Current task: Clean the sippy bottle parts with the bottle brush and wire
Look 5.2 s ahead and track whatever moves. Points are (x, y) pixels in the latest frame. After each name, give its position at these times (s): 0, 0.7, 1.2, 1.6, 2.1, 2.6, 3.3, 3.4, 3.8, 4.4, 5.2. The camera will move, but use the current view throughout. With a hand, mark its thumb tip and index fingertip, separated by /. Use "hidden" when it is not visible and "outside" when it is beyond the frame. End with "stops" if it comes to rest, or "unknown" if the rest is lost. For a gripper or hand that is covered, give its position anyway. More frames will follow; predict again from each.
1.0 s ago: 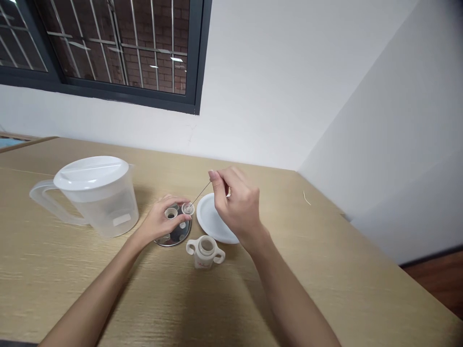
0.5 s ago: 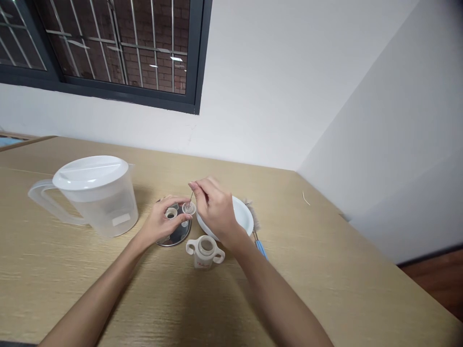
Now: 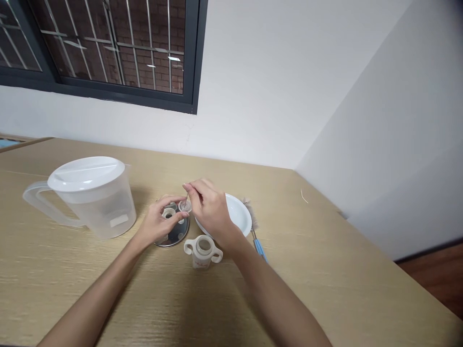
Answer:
thin wire straw brush: (187, 198) (189, 196) (190, 195) (191, 192) (191, 190) (216, 174) (246, 198) (244, 203) (240, 207) (234, 214) (233, 214)
clear nipple with weighted straw: (184, 207) (178, 203) (184, 207) (183, 207) (181, 206) (179, 206) (179, 202) (180, 203) (182, 204) (180, 201) (176, 201)
left hand: (186, 212)/(185, 199) (182, 207)/(181, 195) (185, 213)/(187, 200) (185, 212)/(186, 199) (183, 211)/(184, 199) (182, 210)/(182, 200) (181, 207)/(180, 195) (182, 207)/(181, 195) (183, 207)/(184, 196) (182, 204)/(181, 190) (179, 201)/(176, 187)
right hand: (189, 186)/(186, 194) (181, 194)/(179, 201) (194, 183)/(192, 192) (200, 180)/(197, 188) (204, 178)/(201, 186) (252, 154)/(244, 165) (278, 189)/(269, 196) (274, 192)/(266, 199) (267, 198)/(260, 203) (257, 204)/(254, 207) (274, 203)/(275, 200)

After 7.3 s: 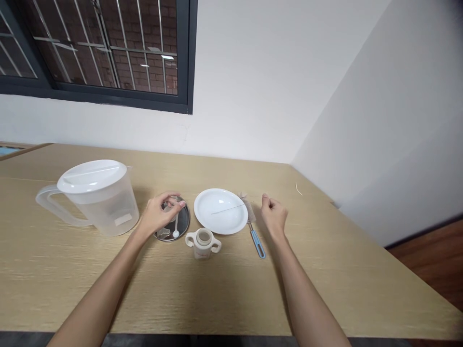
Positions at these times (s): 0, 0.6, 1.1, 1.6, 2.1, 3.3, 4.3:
sippy bottle with two handles: (203, 243) (203, 243) (203, 243) (203, 243) (203, 243) (203, 242) (176, 201)
bottle brush with blue handle: (251, 227) (251, 227) (251, 227) (251, 227) (251, 227) (260, 211) (237, 198)
left hand: (183, 203)/(180, 196) (184, 205)/(181, 199) (183, 204)/(180, 198) (184, 204)/(180, 199) (179, 201)/(176, 200) (196, 257)/(200, 228) (176, 208)/(175, 195)
right hand: (265, 196)/(268, 211) (265, 196)/(268, 210) (266, 196)/(267, 197) (266, 196)/(266, 197) (266, 196)/(266, 197) (266, 224)/(269, 228) (250, 203)/(247, 201)

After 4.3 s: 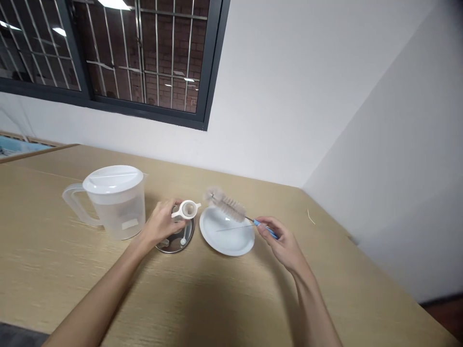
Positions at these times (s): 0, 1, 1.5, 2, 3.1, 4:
sippy bottle with two handles: (184, 212) (184, 216) (184, 217) (186, 214) (215, 256) (224, 270)
bottle brush with blue handle: (245, 218) (233, 227) (232, 231) (235, 230) hidden (272, 250)
left hand: (183, 220)/(184, 206) (177, 219)/(184, 211) (177, 220)/(185, 212) (178, 217)/(185, 208) (215, 276)/(216, 253) (219, 290)/(214, 258)
right hand: (259, 225)/(256, 222) (246, 234)/(242, 230) (244, 236)/(239, 233) (244, 233)/(247, 249) unknown

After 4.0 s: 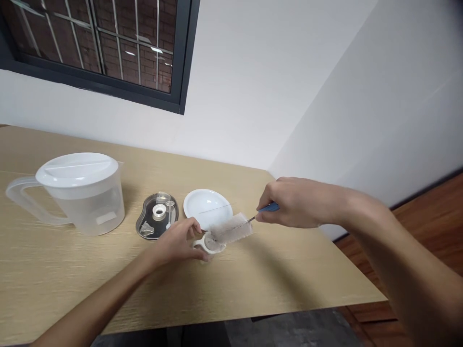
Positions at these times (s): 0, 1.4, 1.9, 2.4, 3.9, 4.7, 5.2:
sippy bottle with two handles: (209, 244) (208, 244) (209, 244) (209, 245) (211, 247) (211, 248) (181, 216)
bottle brush with blue handle: (250, 221) (246, 221) (247, 224) (251, 225) (256, 226) (247, 223) (226, 214)
left hand: (207, 260)/(200, 236) (219, 256)/(214, 236) (220, 265)/(215, 238) (217, 271)/(214, 238) (215, 265)/(213, 246) (215, 263)/(215, 247) (178, 217)/(182, 211)
right hand: (260, 215)/(282, 222) (257, 217)/(278, 223) (259, 219)/(280, 226) (263, 220)/(285, 229) (270, 222)/(288, 231) (256, 220)/(272, 221) unknown

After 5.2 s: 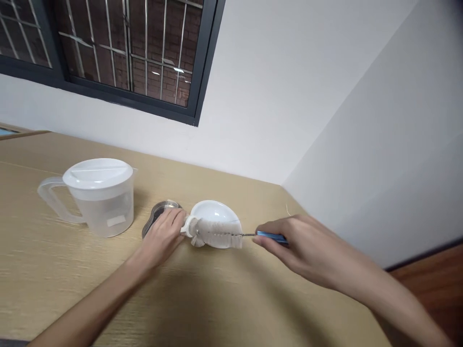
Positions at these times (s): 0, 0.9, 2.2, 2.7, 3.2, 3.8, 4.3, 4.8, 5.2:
sippy bottle with two handles: (187, 227) (170, 207) (168, 212) (162, 211) stops
bottle brush with blue handle: (235, 231) (209, 217) (208, 227) (204, 222) (202, 220) (202, 222) (200, 222) (202, 222) (206, 220)
left hand: (185, 229)/(189, 222) (163, 209)/(173, 202) (160, 214)/(170, 204) (156, 215)/(164, 206) (153, 213)/(161, 205) (154, 214)/(162, 206) (153, 214)/(160, 205) (152, 215)/(163, 194) (155, 213)/(164, 194)

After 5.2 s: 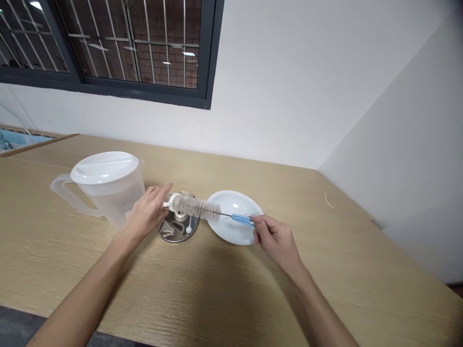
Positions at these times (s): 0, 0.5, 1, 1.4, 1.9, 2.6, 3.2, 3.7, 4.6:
bottle brush with blue handle: (221, 214) (220, 218) (223, 222) (221, 220) (216, 216) (211, 217) stops
left hand: (165, 207)/(173, 186) (166, 208)/(175, 188) (170, 207)/(181, 195) (171, 207)/(180, 193) stops
right hand: (254, 219)/(250, 227) (245, 230)/(245, 226) (249, 220)/(256, 238) (246, 221)/(248, 226) (246, 228)/(248, 228) (246, 235)/(239, 225) (244, 236)/(238, 226) (241, 231)/(238, 223) (239, 232)/(237, 219)

